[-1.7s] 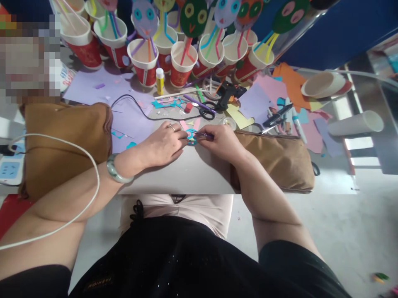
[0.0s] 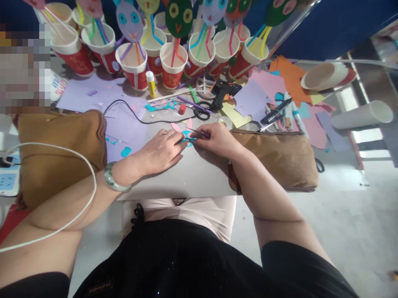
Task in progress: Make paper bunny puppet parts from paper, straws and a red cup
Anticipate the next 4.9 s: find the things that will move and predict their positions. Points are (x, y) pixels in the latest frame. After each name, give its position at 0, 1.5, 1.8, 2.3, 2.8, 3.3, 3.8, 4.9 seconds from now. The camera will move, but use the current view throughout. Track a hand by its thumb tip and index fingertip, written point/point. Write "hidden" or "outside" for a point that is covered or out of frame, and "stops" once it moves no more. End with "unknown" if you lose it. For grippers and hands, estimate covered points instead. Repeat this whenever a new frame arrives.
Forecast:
purple thread snips: (200, 134) (203, 135) (201, 138) (202, 142) (202, 141) (204, 142) (204, 145) (202, 150)
right hand: (195, 141)/(190, 138) (198, 142)/(194, 142) (191, 142)/(198, 149) (199, 147)/(191, 150) (201, 147)/(192, 149) (205, 145)/(193, 145) (206, 146)/(190, 143) (206, 150)/(192, 146)

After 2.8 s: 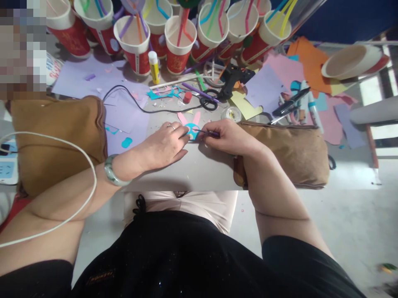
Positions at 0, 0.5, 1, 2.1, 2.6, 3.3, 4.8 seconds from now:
purple thread snips: (208, 132) (210, 134) (210, 137) (208, 143) (208, 143) (206, 140) (210, 135)
right hand: (206, 139)/(197, 142) (211, 137)/(198, 137) (212, 139)/(195, 135) (212, 143)/(196, 138) (212, 143)/(197, 137) (211, 142)/(193, 137) (214, 138)/(195, 130)

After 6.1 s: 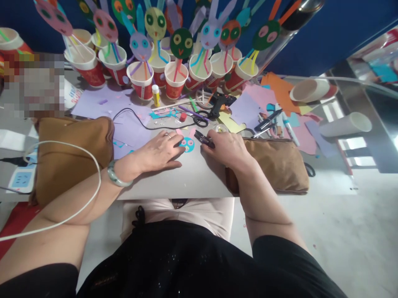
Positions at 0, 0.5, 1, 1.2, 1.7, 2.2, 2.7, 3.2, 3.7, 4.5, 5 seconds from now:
yellow glue stick: (156, 95) (156, 95) (156, 95) (157, 94) (213, 109) (209, 122) (205, 144) (195, 146) (193, 146) (195, 147) (198, 144)
left hand: (180, 163)/(183, 150) (180, 162)/(181, 151) (180, 161)/(181, 150) (180, 161)/(182, 149) (182, 159)/(183, 152) (182, 148)/(184, 147) (181, 148)/(182, 151) (181, 147)/(180, 151) (180, 147)/(180, 150) (180, 147)/(181, 149) (184, 147)/(182, 143)
right hand: (205, 144)/(209, 139) (219, 126)/(219, 127) (158, 100)/(166, 99) (153, 95)/(160, 97) (203, 93)/(199, 109) (203, 120)/(209, 127) (197, 145)/(197, 144) (190, 148)/(187, 145) stops

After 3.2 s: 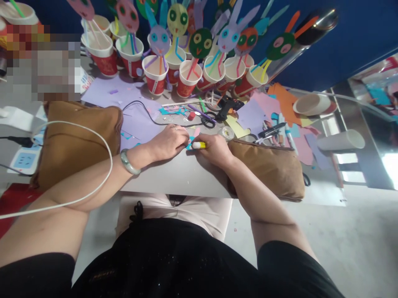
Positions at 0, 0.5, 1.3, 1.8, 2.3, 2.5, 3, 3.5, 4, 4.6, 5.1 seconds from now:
yellow glue stick: (200, 145) (198, 146) (200, 146) (205, 143) (203, 151) (203, 152) (201, 155) (212, 141) (216, 141) (213, 142) (212, 141)
left hand: (187, 145)/(185, 149) (186, 145)/(185, 147) (186, 145)/(186, 147) (190, 145)/(188, 141) (191, 142)/(187, 145) (191, 142)/(188, 145) (194, 141)/(186, 146) (196, 139)/(191, 142) (195, 139)/(192, 142) stops
right hand: (195, 147)/(192, 144) (195, 147)/(193, 144) (195, 147)/(191, 143) (196, 144)/(193, 143) (194, 143)/(192, 144) (194, 144)/(192, 145) (194, 144)/(191, 145) (197, 139)/(196, 135) (195, 140)/(198, 143) (190, 143)/(198, 146) (189, 145)/(197, 146)

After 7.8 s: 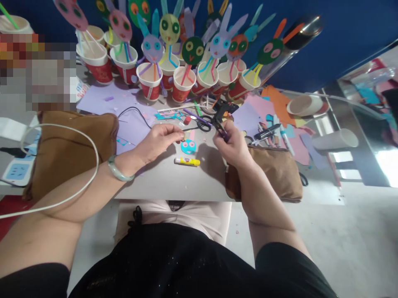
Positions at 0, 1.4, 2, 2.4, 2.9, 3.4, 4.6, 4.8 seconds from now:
purple thread snips: (220, 130) (203, 131) (200, 132) (202, 130) (201, 130) (190, 139) (187, 138) (187, 138)
right hand: (213, 137)/(213, 135) (214, 121)/(195, 139) (190, 136)/(191, 137) (189, 134)/(192, 141) (192, 134)/(194, 142) (196, 131)/(188, 147) (192, 132)/(189, 151) (192, 132)/(190, 151)

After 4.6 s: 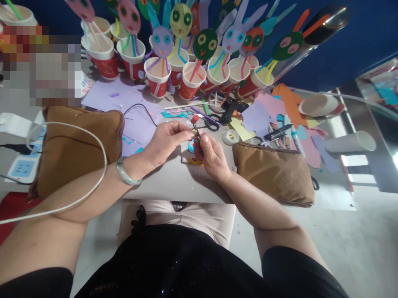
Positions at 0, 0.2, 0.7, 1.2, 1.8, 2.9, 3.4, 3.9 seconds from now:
purple thread snips: (198, 138) (198, 138) (205, 134) (215, 132) (212, 131) (214, 131) (216, 131) (204, 139)
tiny yellow paper piece: (194, 132) (194, 132) (195, 133) (197, 135) (200, 138) (199, 140) (199, 137) (197, 134)
left hand: (196, 134)/(191, 136) (196, 134)/(191, 136) (197, 133)/(192, 136) (203, 137)/(194, 140) (205, 140)/(204, 136) (199, 138)/(196, 141) (202, 140)/(195, 141) (203, 134)/(195, 138)
right hand: (203, 132)/(198, 151) (203, 132)/(198, 152) (212, 129)/(200, 145) (200, 137)/(200, 141) (201, 137)/(208, 146) (199, 139)/(203, 145) (200, 137)/(206, 143) (210, 134)/(200, 149)

